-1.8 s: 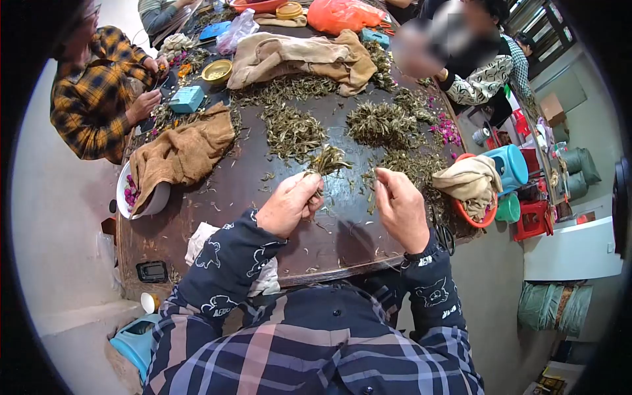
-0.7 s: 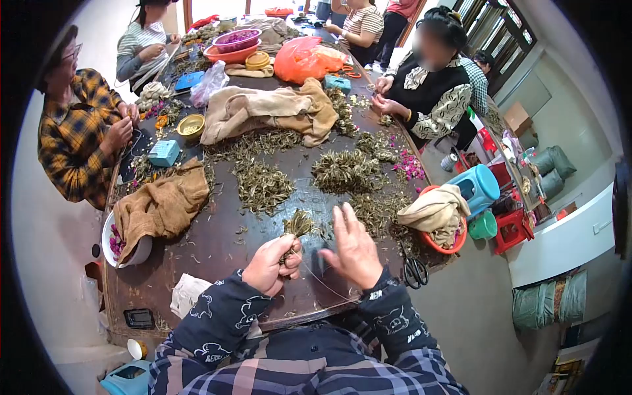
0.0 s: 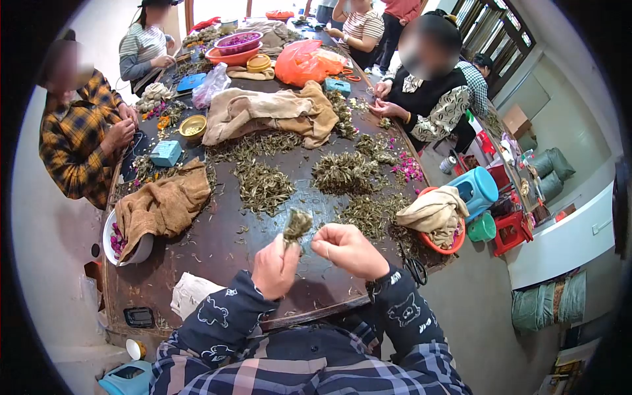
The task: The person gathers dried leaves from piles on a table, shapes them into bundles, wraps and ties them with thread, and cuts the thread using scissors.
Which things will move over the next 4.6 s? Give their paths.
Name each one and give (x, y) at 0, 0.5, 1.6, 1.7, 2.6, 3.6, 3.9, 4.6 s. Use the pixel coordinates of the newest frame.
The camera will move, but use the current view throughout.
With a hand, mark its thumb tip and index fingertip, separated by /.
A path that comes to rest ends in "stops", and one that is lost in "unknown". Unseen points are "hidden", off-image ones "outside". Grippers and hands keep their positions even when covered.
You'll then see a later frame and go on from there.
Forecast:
bundle of dried leaves: (296, 226) hidden (268, 233) (265, 230) (314, 227) (299, 224) (307, 228) (297, 224)
white thread: (309, 243) hidden (302, 244) (302, 250) (316, 299) (310, 294) (312, 293) hidden
left hand: (297, 248)/(294, 252) (318, 274)/(309, 274) (266, 217)/(276, 226) (263, 214)/(272, 224) (304, 231)/(298, 243) (287, 224)/(287, 240) (294, 229)/(289, 244) (285, 222)/(286, 237)
right hand: (314, 252)/(318, 255) (303, 249)/(312, 250) (327, 277)/(315, 269) (336, 287)/(322, 282) (301, 262)/(298, 264) (318, 254)/(316, 260) (305, 251)/(301, 248) (293, 272)/(295, 275)

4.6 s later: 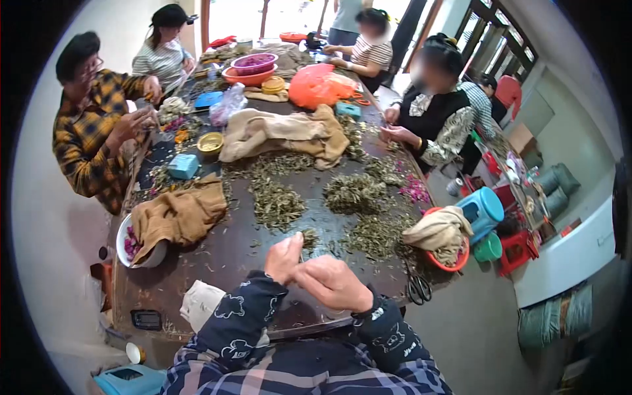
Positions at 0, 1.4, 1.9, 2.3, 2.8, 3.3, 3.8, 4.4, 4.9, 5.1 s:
bundle of dried leaves: (309, 239) (264, 253) (256, 259) (254, 256) (252, 252) (248, 245) (290, 224) (317, 248) (324, 245) (330, 241)
white thread: hidden (312, 293) (311, 294) (311, 294) (311, 294) (311, 294) (312, 294) (315, 295) (320, 305) (323, 307)
black scissors: (416, 283) (416, 283) (414, 280) (414, 281) (388, 271) (377, 273) (350, 284) (350, 270) (360, 267) (363, 266)
left hand: (298, 237)/(298, 252) (261, 258)/(249, 258) (250, 272)/(237, 264) (247, 272)/(232, 262) (247, 269)/(230, 264) (247, 261)/(232, 260) (302, 228)/(301, 226) (338, 253)/(335, 244) (345, 250)/(343, 247) (350, 247)/(348, 245)
right hand: (305, 280)/(307, 284) (347, 295)/(352, 294) (420, 286)/(424, 285) (418, 287)/(421, 284) (386, 281)/(385, 265) (370, 285)/(363, 274) (347, 296)/(338, 286) (340, 280)/(337, 276) (349, 275)/(345, 275) (352, 273)/(349, 272)

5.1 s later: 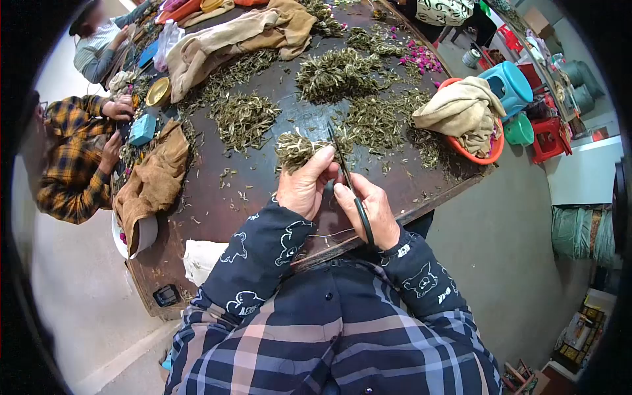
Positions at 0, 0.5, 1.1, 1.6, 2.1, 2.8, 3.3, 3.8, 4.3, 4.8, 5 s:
bundle of dried leaves: (297, 151) (293, 146) (301, 164) (337, 182) (356, 172) (354, 161) (357, 101) (326, 53) (320, 63) hidden hidden
white thread: (320, 234) (322, 234) (317, 236) (302, 234) stops
black scissors: (349, 181) (353, 169) (422, 180) (432, 188) stops
left hand: (327, 153)/(325, 149) (320, 148)/(319, 144) (324, 175)/(325, 167) (348, 214)/(351, 197) (305, 362)/(351, 337) (304, 353)/(313, 347) (306, 338)/(312, 335) (304, 333)/(304, 331) (288, 319)/(294, 315) (114, 283)/(135, 267) (127, 318)/(162, 325)
right hand: (338, 192)/(337, 188) (350, 184)/(351, 187) (423, 185)/(435, 182) (354, 201)/(348, 199) (369, 191)/(368, 195) (370, 185)/(369, 189) (370, 118)/(370, 128) (328, 66)/(338, 73) (325, 69)/(341, 70) (386, 194)/(385, 192) (391, 199)/(389, 197)

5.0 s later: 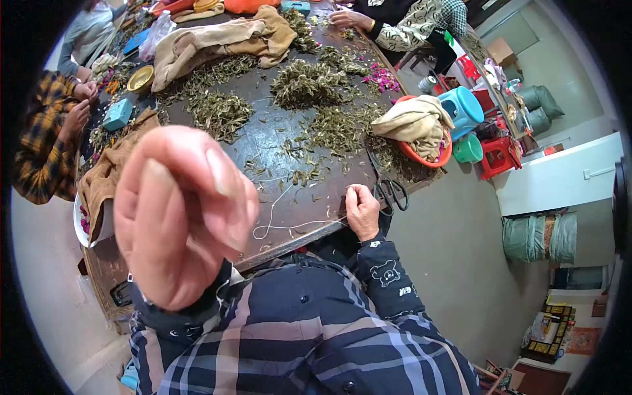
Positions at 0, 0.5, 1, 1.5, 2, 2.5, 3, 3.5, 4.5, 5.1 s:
white thread: (272, 224) (272, 227) (281, 204) (293, 212) (295, 261) (293, 261) (293, 261) (293, 261) hidden hidden
left hand: (172, 162)/(223, 164) (249, 216)/(257, 221) (302, 210)/(318, 226) (224, 172)/(256, 166) (157, 244)/(159, 242) (185, 224)/(181, 231) (145, 212)/(151, 211) (165, 117)/(173, 116) (192, 123)/(205, 131) (182, 127)/(195, 133)
right hand: (351, 193)/(350, 191) (336, 212)/(339, 210) (325, 225)/(328, 226) (351, 237)/(354, 240) (373, 246)/(374, 246) (344, 206)/(344, 203) (298, 157)/(296, 155) (267, 168)/(269, 166) (225, 201)/(215, 176) (280, 114)/(286, 109)

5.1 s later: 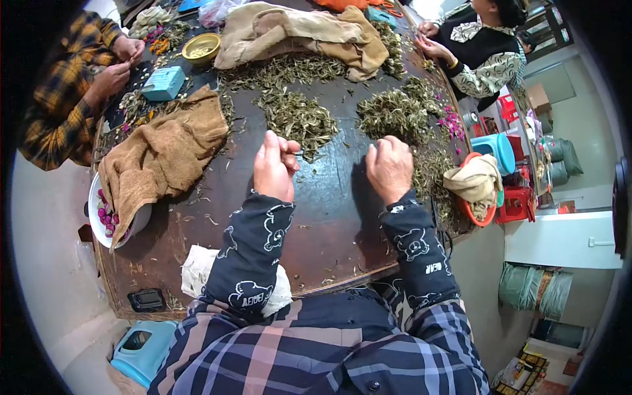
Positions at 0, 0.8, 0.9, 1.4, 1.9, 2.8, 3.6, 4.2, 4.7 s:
small clump of loose dried leaves: (314, 141) (333, 156) (336, 166) (361, 200) (368, 210) (368, 210) (366, 214) hidden hidden
left hand: (265, 133)/(282, 146) (310, 140)/(316, 139) (308, 138)/(319, 142) (335, 165)/(330, 184) (317, 150)/(319, 168) (335, 158)/(343, 174) (340, 165)/(345, 181) (343, 168)/(346, 184) (353, 179)/(353, 196)
right hand: (373, 148)/(381, 144) (349, 170)/(353, 173) (352, 182)/(356, 184) (376, 205)/(373, 204) (387, 202)/(385, 200) (358, 181)/(360, 185) (379, 212)/(381, 214) (366, 201)/(367, 204) (359, 192)/(362, 193)

